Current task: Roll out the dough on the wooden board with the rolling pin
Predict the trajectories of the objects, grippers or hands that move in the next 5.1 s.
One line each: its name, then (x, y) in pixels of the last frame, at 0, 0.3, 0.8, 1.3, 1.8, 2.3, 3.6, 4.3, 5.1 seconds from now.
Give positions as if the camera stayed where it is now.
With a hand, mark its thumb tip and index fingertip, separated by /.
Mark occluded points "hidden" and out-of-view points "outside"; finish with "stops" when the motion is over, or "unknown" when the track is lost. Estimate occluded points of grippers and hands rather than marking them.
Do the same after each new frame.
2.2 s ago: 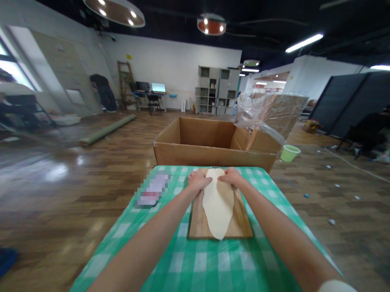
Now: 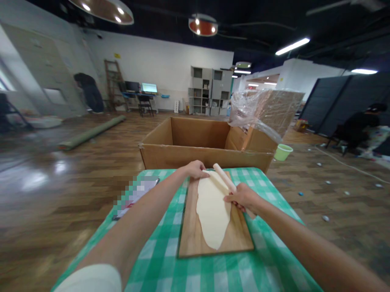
flat sheet of pale dough: (213, 210) (215, 206) (218, 201) stops
light wooden rolling pin: (232, 188) (229, 181) (217, 173) (215, 201) (223, 215) (224, 219) (221, 206) (221, 212) (232, 210)
left hand: (207, 177)/(204, 174) (207, 171)/(204, 170) (190, 195)/(186, 189) (205, 186)/(207, 181) (217, 216)/(216, 197) (219, 226)/(214, 201) (214, 204)/(210, 190) (215, 213)/(211, 192) (226, 208)/(219, 188)
right hand: (225, 201)/(233, 201) (228, 194)/(231, 196) (218, 179)/(220, 176) (222, 204)/(228, 201) (224, 226)/(225, 199) (238, 227)/(233, 205) (230, 204)/(229, 189) (227, 215)/(228, 192) (242, 205)/(236, 192)

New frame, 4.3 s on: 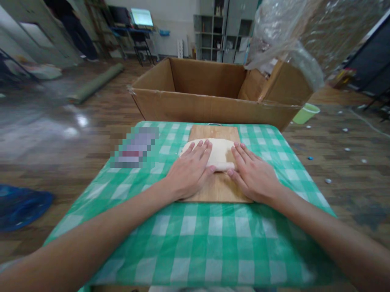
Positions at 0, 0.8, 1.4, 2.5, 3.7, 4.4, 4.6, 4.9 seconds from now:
flat sheet of pale dough: (218, 153) (218, 153) (218, 153) (218, 153) (215, 155) (214, 154) (203, 151) (196, 149)
light wooden rolling pin: (221, 166) (234, 166) (235, 165) (209, 150) (197, 169) (266, 141) (251, 148) (211, 156)
left hand: (214, 167)/(212, 147) (227, 163)/(221, 143) (230, 161)/(222, 142) (184, 149)/(188, 149) (188, 154)/(186, 151) (186, 142)/(181, 142) (176, 135)/(170, 134) (170, 134)/(166, 138)
right hand: (228, 170)/(231, 148) (246, 162)/(241, 148) (244, 167)/(245, 151) (224, 160)/(228, 161) (217, 194)/(202, 180) (278, 162)/(276, 157) (265, 161)/(261, 155) (232, 161)/(223, 152)

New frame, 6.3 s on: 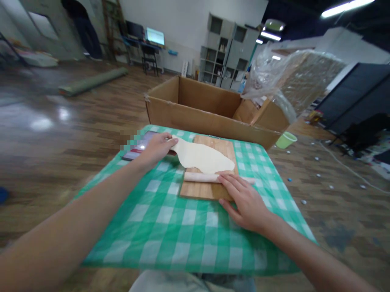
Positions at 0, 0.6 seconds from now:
light wooden rolling pin: (216, 178) (248, 163)
right hand: (220, 200)/(217, 177) (250, 169)/(254, 177)

